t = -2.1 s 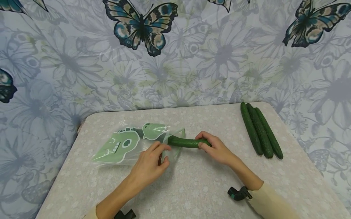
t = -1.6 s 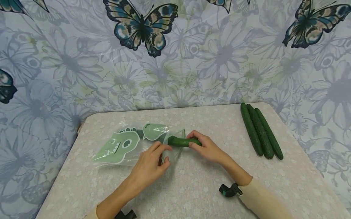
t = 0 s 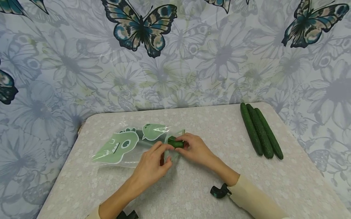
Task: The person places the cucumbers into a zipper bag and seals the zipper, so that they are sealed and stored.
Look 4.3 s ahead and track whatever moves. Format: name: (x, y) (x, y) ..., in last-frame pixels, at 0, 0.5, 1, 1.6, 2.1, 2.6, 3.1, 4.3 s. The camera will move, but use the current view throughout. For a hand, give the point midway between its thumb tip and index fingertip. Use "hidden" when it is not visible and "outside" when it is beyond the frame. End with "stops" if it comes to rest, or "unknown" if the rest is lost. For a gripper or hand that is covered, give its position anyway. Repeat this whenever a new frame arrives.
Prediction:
green cucumber: (250, 130) (250, 130) (250, 130) (250, 130) (250, 130) (250, 130) (250, 130) (257, 123)
right hand: (171, 145) (166, 141) (164, 143) (170, 142) (199, 144) (236, 139) (254, 146) (267, 135)

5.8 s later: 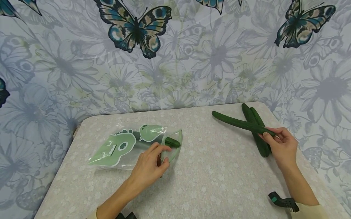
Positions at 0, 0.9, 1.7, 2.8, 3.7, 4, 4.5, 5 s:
green cucumber: (243, 125) (228, 133) (214, 142) (191, 146) (175, 147) (168, 147) (158, 145) (150, 144)
right hand: (261, 131) (251, 137) (240, 143) (216, 146) (199, 147) (192, 147) (182, 146) (172, 145)

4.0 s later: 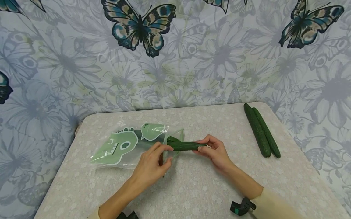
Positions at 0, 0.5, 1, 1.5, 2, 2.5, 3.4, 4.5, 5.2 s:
green cucumber: (171, 146) (160, 144) (152, 143) (148, 143) stops
right hand: (194, 147) (184, 145) (174, 144) (166, 144) (160, 144) (157, 146) (176, 144) (239, 142) (260, 149)

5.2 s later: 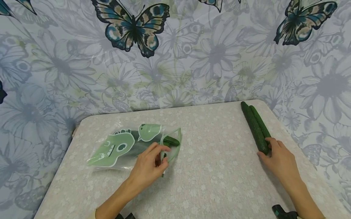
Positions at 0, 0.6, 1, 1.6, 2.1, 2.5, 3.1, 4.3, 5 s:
thick dark green cucumber: (255, 128) (255, 128) (258, 125) (259, 124) (261, 123) (254, 125) (244, 129) (222, 142) (205, 147)
right hand: (258, 147) (257, 147) (261, 140) (263, 135) (272, 131) (270, 133) (263, 137) (246, 144) (231, 147)

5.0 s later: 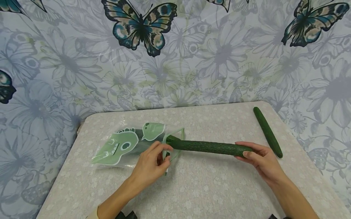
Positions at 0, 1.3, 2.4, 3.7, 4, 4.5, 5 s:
thick dark green cucumber: (211, 147) (184, 154) (169, 150) (148, 152) (142, 153) (139, 154) (137, 156)
right hand: (236, 148) (211, 150) (192, 145) (170, 143) (166, 143) (161, 143) (161, 146)

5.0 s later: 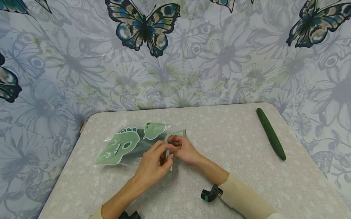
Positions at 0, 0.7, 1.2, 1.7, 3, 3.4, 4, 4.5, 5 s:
green cucumber: (271, 134) (271, 134) (271, 134) (271, 134) (272, 133) (276, 131) (279, 130) (281, 126) (278, 126)
right hand: (163, 146) (169, 148) (198, 141) (232, 142) (272, 144) (279, 141) (286, 137) (286, 134) (283, 133)

